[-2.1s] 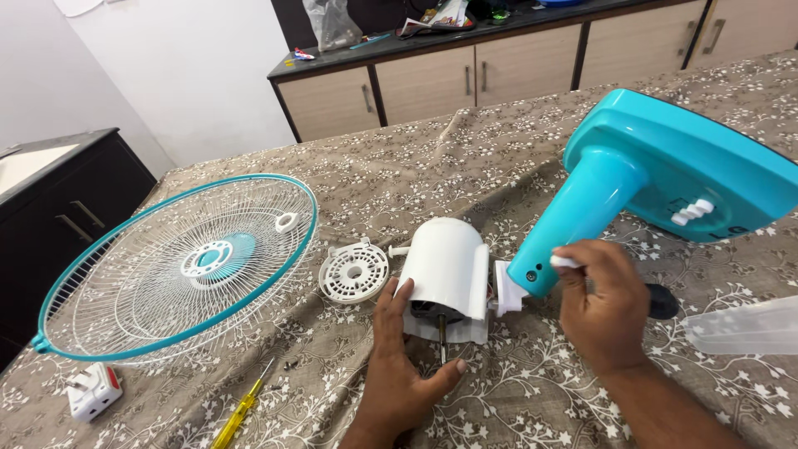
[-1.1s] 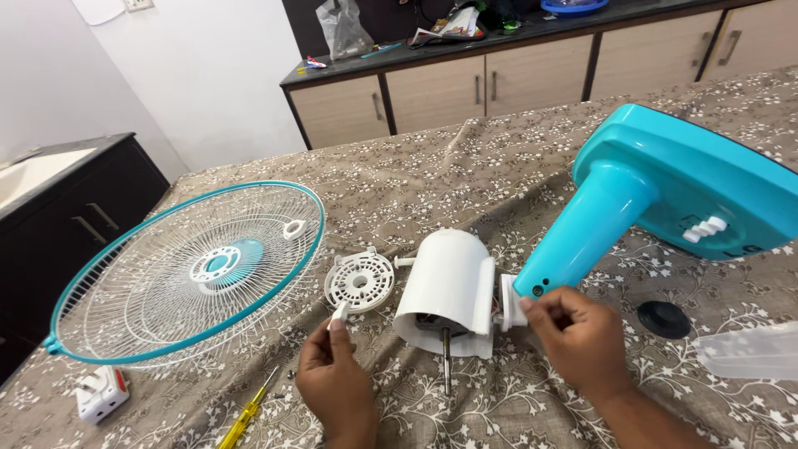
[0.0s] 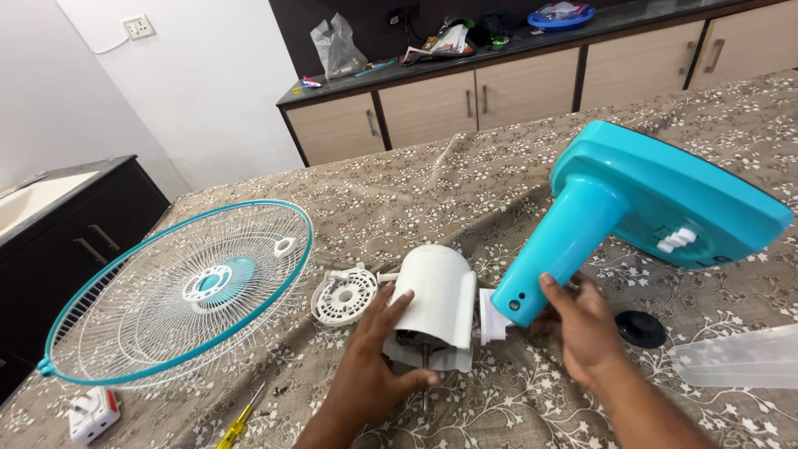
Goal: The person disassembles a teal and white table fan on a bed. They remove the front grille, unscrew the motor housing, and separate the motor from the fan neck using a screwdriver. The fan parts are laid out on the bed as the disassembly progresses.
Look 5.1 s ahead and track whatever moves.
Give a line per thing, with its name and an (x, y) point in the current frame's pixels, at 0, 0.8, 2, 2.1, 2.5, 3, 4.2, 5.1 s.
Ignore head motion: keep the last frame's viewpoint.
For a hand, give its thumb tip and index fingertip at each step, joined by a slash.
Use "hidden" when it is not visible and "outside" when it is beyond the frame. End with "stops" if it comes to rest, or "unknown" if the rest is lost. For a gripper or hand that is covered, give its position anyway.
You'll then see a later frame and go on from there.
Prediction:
teal and white fan body: (569, 239) (600, 242) (595, 248) (593, 249) (585, 247) (587, 251) (598, 237) (597, 239)
yellow screwdriver: (241, 420) (241, 420) (246, 416) (245, 416) (288, 402) (498, 391) (550, 269) (521, 272)
left hand: (438, 377)/(409, 292) (391, 333)/(382, 295) (240, 436)/(224, 420) (240, 436)/(232, 425) (286, 394)/(287, 389) (476, 369)/(479, 364) (515, 329)/(492, 289) (499, 309)/(498, 252)
right hand: (550, 277)/(549, 272) (536, 279)/(538, 271) (528, 295)/(528, 300) (528, 296)/(529, 298) (575, 272)/(562, 290) (495, 408)/(478, 363) (530, 272)/(564, 247) (507, 283)/(513, 259)

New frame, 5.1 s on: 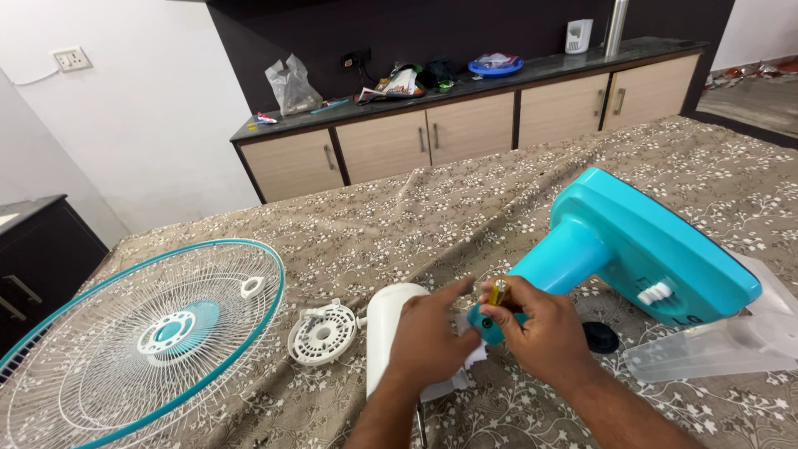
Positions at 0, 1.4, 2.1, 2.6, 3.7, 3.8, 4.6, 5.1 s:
yellow screwdriver: (495, 298) (480, 303) (519, 328) (547, 390) (225, 430) (223, 440) outside outside
translucent fan blade: (754, 334) (754, 334) (754, 334) outside (795, 304) (789, 302) outside outside
left hand: (475, 334)/(470, 280) (498, 303)/(478, 300) (518, 333)/(526, 317) (568, 395)/(584, 396) (239, 417)/(231, 404) (246, 430)/(235, 413) (251, 437)/(235, 426) outside/(228, 446)
right hand: (482, 309)/(485, 287) (481, 315)/(479, 311) (500, 335)/(488, 321) (716, 337)/(773, 350) (689, 326)/(717, 316) (675, 327)/(709, 302) outside (727, 332)/(736, 327)

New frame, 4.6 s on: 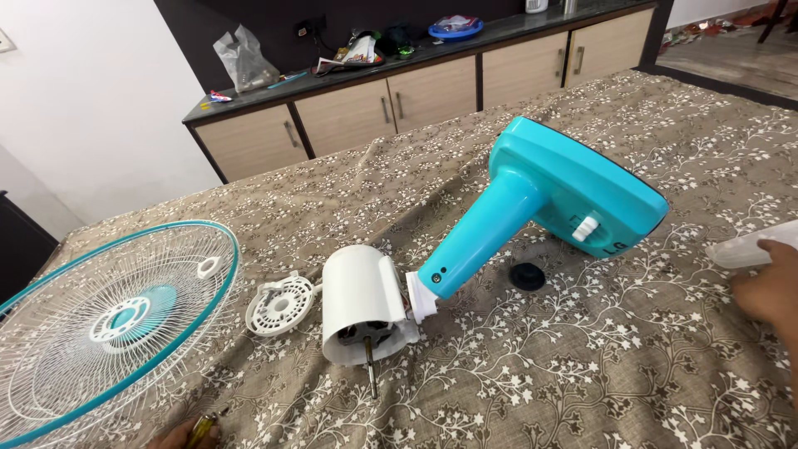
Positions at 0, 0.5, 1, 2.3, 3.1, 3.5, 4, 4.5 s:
yellow screwdriver: (201, 432) (200, 430) (184, 428) (330, 390) (342, 395) (327, 410) (323, 445) (323, 445)
translucent fan blade: (763, 246) (738, 246) (738, 246) hidden hidden hidden hidden hidden
left hand: (224, 410)/(207, 402) (218, 425)/(202, 421) (201, 412)/(190, 400) (325, 423)/(323, 378) (331, 407)/(335, 392) (322, 405)/(319, 386) (158, 433)/(128, 442) outside
right hand: (728, 262)/(760, 233) (662, 268)/(671, 263) (653, 228)/(656, 229) (440, 353)/(441, 344) (433, 346)/(444, 349) (431, 360)/(445, 358) (432, 364)/(436, 355) (435, 364)/(444, 353)

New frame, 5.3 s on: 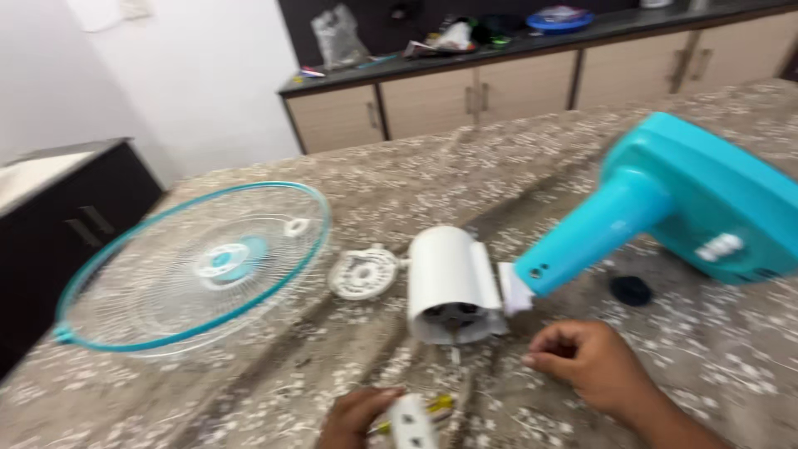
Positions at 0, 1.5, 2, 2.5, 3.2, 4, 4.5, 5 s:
white and red plug adapter: (411, 424) (497, 425) (499, 422) (489, 419) (481, 414) (478, 412) (472, 409) (470, 408)
left hand: (405, 436)/(394, 395) (492, 426)/(483, 401) (493, 425)/(483, 402) (487, 420)/(481, 394) (477, 416)/(467, 384) (497, 434)/(464, 380) (492, 420)/(456, 372) (489, 417)/(458, 377)
right hand: (524, 355)/(531, 355) (529, 429)/(518, 419) (522, 424)/(510, 407) (511, 421)/(512, 405) (500, 412)/(496, 400) (499, 411)/(500, 404) (509, 429)/(494, 385) outside/(513, 404)

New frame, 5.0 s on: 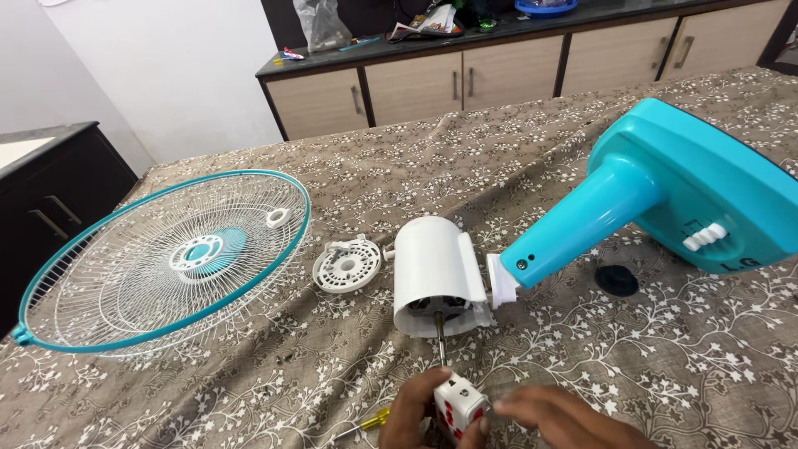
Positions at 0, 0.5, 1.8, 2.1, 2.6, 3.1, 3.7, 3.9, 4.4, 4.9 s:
yellow screwdriver: (373, 420) (373, 420) (373, 420) (373, 420) (373, 420) (373, 420) (373, 420) (373, 420) (373, 420) (441, 408)
white and red plug adapter: (459, 405) (461, 404) (433, 398) (410, 395) (250, 374) (68, 408) (79, 404) (78, 395) stops
left hand: (478, 414)/(446, 373) (467, 403)/(447, 386) (403, 384)/(405, 372) (371, 375)/(417, 367) (230, 376)/(230, 371) (59, 394)/(25, 414) (35, 399)/(38, 430) outside/(10, 441) (354, 434)/(352, 408) (406, 418)/(394, 412)
right hand: (523, 448)/(502, 401) (555, 443)/(545, 406) (508, 400)/(514, 382) (504, 398)/(516, 383) (512, 398)/(519, 382) (524, 396)/(530, 382) (524, 399)/(531, 385) (525, 399)/(532, 386) (515, 398)/(524, 385) (511, 406)/(508, 362)

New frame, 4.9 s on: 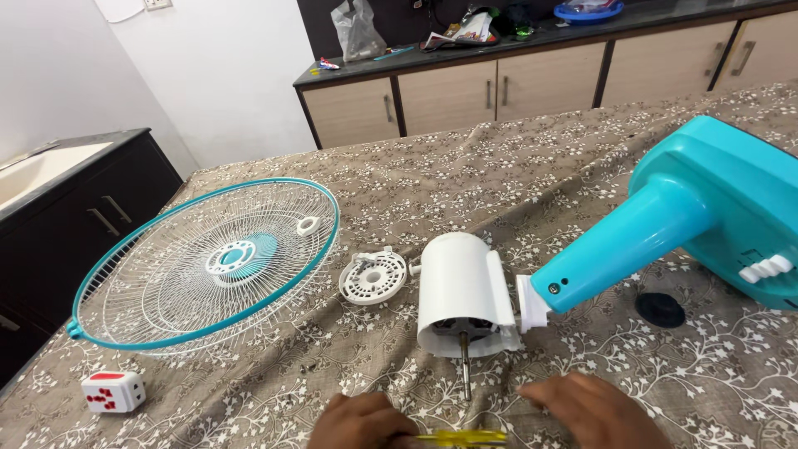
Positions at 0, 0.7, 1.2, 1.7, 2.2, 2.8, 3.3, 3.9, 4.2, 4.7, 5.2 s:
yellow screwdriver: (456, 438) (577, 382) (586, 348) (593, 342) (612, 321) (624, 286) (581, 251) (555, 248) (538, 243) (555, 253) (548, 254)
left hand: (420, 441)/(409, 433) (455, 414)/(442, 413) (425, 339)/(407, 348) (425, 336)/(414, 337) (491, 366)/(485, 360) (553, 329)/(566, 302) (553, 327)/(565, 295) (554, 324)/(559, 307) (556, 326)/(566, 311) (557, 330)/(559, 301) (558, 330)/(559, 303)
right hand: (531, 437)/(528, 389) (563, 390)/(561, 380) (572, 357)/(577, 354) (600, 365)/(601, 342) (599, 365)/(599, 311) (610, 292)/(631, 242) (560, 263)/(583, 225) (535, 263)/(551, 223) (520, 252)/(526, 226) (549, 242)/(557, 218) (540, 245)/(547, 219)

